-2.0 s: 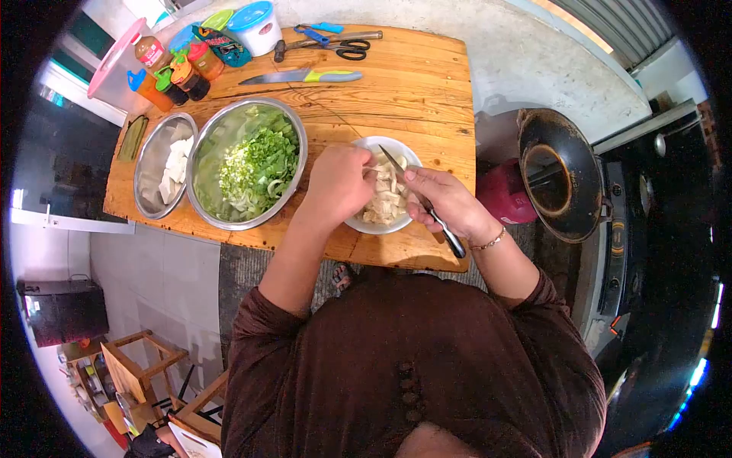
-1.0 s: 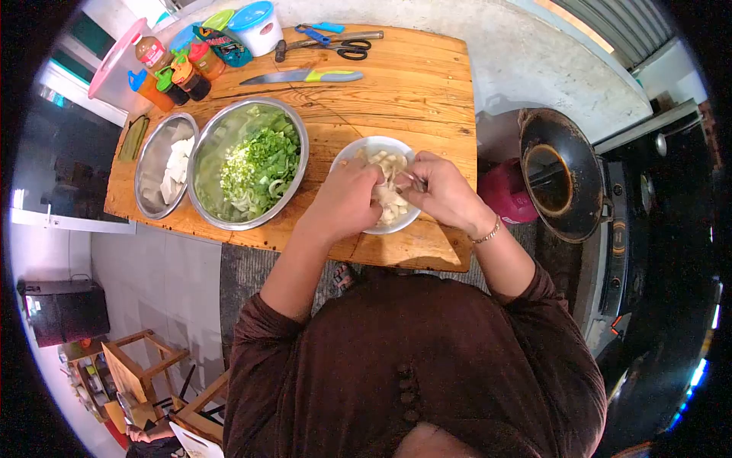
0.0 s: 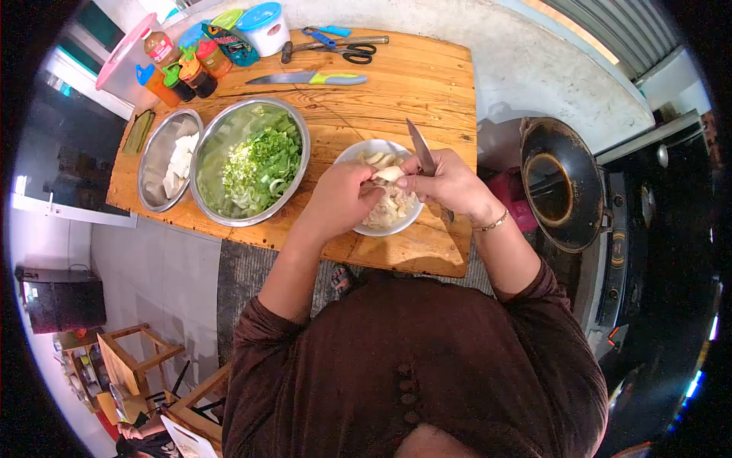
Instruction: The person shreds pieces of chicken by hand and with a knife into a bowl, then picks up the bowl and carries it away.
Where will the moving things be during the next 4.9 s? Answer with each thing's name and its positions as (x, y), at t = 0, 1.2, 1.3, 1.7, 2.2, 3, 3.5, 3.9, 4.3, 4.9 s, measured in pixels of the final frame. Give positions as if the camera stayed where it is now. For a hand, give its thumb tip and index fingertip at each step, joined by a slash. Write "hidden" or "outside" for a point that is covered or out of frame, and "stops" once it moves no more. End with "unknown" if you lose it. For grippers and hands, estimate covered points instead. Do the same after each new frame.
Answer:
black-handled knife: (429, 167) (455, 172) (446, 170) (415, 154) (426, 162) (420, 202) (425, 225) (421, 230) (418, 233) (413, 222)
large chicken chunk: hidden hidden hidden hidden hidden (359, 178) (368, 181) (376, 185) (370, 192) (369, 192)
left hand: (379, 194)/(375, 184) (380, 181)/(380, 167) (378, 181)/(380, 165) (369, 175)/(374, 163) (370, 175)/(362, 175) (360, 179)/(362, 172) (366, 181)/(365, 172) (377, 196)/(375, 180) (364, 194)/(365, 184) (375, 191)/(374, 187)
right hand: (399, 185)/(400, 181) (426, 174)/(420, 169) (416, 170)/(410, 162) (390, 166)/(393, 162) (392, 175)/(400, 168) (399, 171)/(402, 207) (408, 197)/(388, 188) (405, 207)/(388, 183) (401, 214)/(382, 186) (395, 192)/(382, 180)

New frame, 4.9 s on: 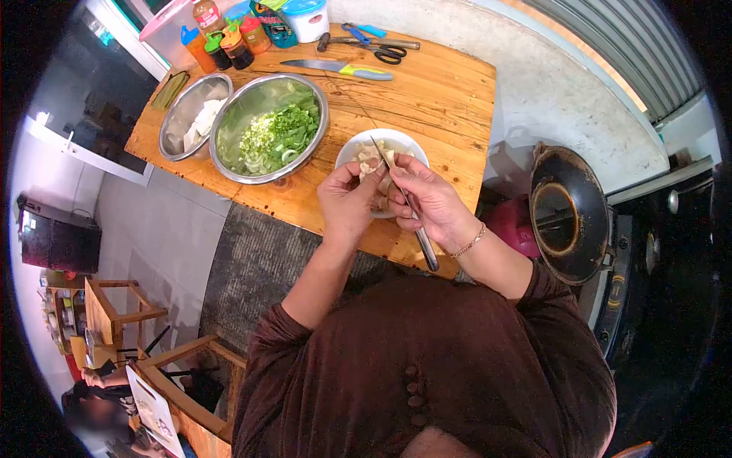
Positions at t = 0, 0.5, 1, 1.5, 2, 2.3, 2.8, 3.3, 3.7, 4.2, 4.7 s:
black-handled knife: (409, 204) (407, 198) (409, 190) (407, 188) (413, 193) (408, 186) (424, 183) (425, 178) (415, 164) (406, 163) (406, 170)
large chicken chunk: (372, 167) (366, 154) (370, 148) (374, 150) (381, 157) (378, 165) (367, 160) (389, 170) (387, 158) (378, 158) (382, 167)
left hand: (378, 167)/(378, 164) (370, 161)/(366, 152) (370, 156)/(366, 148) (375, 163)/(370, 156) (380, 170)/(377, 160) (384, 176)/(379, 167) (362, 166)/(355, 157) (381, 169)/(379, 160) (387, 172)/(384, 161) (375, 163)/(375, 160) (384, 161)/(382, 167)
right hand: (396, 169)/(387, 160) (392, 173)/(379, 157) (390, 167)/(380, 149) (387, 157)/(380, 151) (392, 161)/(389, 168) (395, 157)/(391, 166) (413, 149)/(404, 159) (408, 153)/(402, 174) (387, 165)/(387, 167) stops

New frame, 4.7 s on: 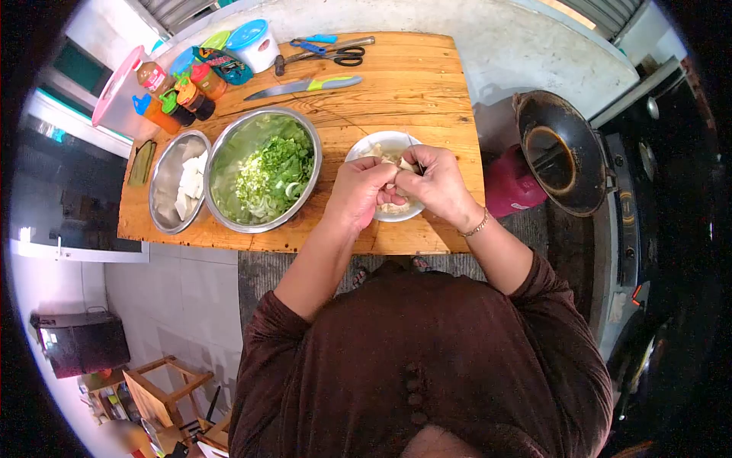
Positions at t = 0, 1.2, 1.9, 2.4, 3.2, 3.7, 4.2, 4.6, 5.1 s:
black-handled knife: (417, 168) (419, 172) (425, 160) (431, 155) (412, 188) (427, 188) (423, 185) (422, 184) (441, 184)
pale chicken strip: hidden hidden hidden (399, 154) (380, 150) (384, 142) (382, 146) (378, 147) (396, 149)
left hand: (395, 167)/(395, 173) (379, 202)/(364, 182) (379, 197)/(371, 164) (394, 165)/(386, 154) (372, 145)/(372, 132) (381, 151)/(378, 131) (379, 152)/(379, 147) (378, 151)/(383, 151) (381, 164)/(383, 164)
right hand: (398, 175)/(396, 174) (414, 189)/(416, 175) (412, 171)/(406, 166) (414, 162)/(409, 161) (401, 177)/(389, 153) (407, 171)/(392, 142) (402, 168)/(389, 146) (404, 171)/(386, 152) (414, 157)/(400, 141)

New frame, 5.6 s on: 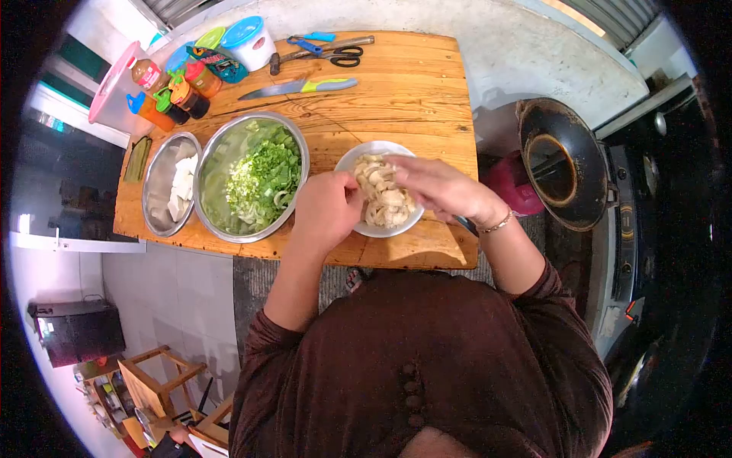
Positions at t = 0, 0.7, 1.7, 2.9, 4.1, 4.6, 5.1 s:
black-handled knife: (438, 203) (447, 199) (456, 195) hidden (447, 205) (436, 219) (433, 226)
left hand: (368, 194)/(353, 186) (398, 202)/(363, 175) (371, 200)/(364, 177) (382, 187)/(372, 170) (387, 190)/(381, 185) (393, 204)/(376, 181) (392, 205)/(385, 192)
right hand: (400, 175)/(392, 164) (420, 187)/(417, 169) (426, 190)/(422, 181) (426, 196)/(408, 168) (441, 167)/(417, 179) (429, 186)/(410, 197) (427, 189)/(408, 198)

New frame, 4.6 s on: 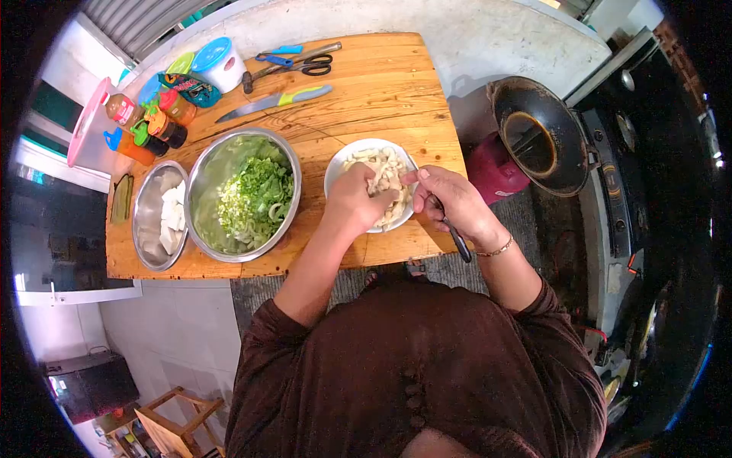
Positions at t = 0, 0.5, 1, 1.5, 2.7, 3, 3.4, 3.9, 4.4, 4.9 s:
black-handled knife: (435, 202) (434, 208) (426, 223) (415, 212) (409, 212) (393, 193) (383, 176) (384, 179) (389, 176) (423, 190)
curved chicken strip: hidden hidden (387, 176) (375, 172) (375, 175) (374, 172) (366, 168) (360, 163) (366, 169) hidden
left hand: (389, 197)/(368, 178) (388, 198)/(379, 187) (387, 184)/(384, 182) (375, 179)/(377, 178) (364, 178)/(363, 171) (370, 179)/(368, 172) (375, 176)/(372, 170) (370, 173)/(367, 157) (372, 183)/(373, 164) (351, 193)/(348, 179)
right hand: (423, 171)/(406, 185) (422, 174)/(404, 187) (411, 195)/(399, 191) (396, 186)/(381, 175) (391, 200)/(380, 179) (388, 191)/(380, 177) (384, 181)/(377, 170) (388, 186)/(383, 176) (388, 177)/(388, 169) (406, 164)/(403, 164)

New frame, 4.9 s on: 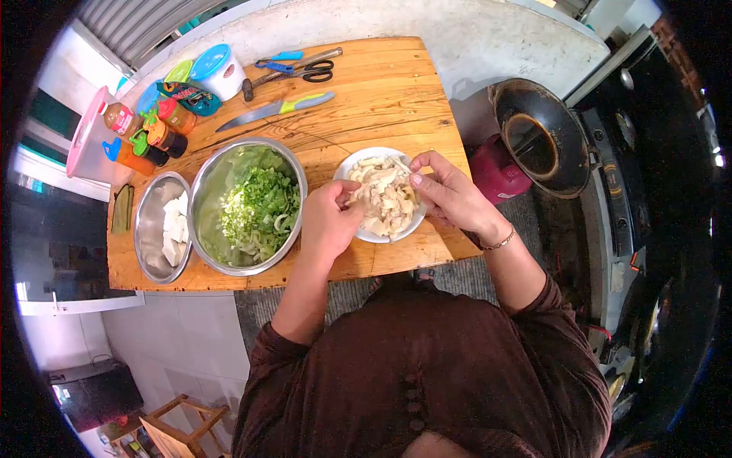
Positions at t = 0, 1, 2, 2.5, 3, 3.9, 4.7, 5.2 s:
black-handled knife: (432, 200) (455, 180) (472, 180) (471, 179) (460, 180) (454, 197) (451, 201) (436, 186)
left hand: (359, 204)/(354, 189) (396, 207)/(366, 208) (407, 203)/(368, 182) (395, 196)/(358, 169) (394, 214)/(360, 173) (379, 224)/(368, 166) (387, 215)/(376, 167) (378, 190)/(365, 154)
right hand: (415, 174)/(412, 174) (433, 155)/(421, 172) (446, 160)/(436, 183) (444, 155)/(435, 179) (438, 158)/(428, 185) (422, 178)/(415, 193) (420, 194)/(417, 191) (406, 197)/(407, 187)

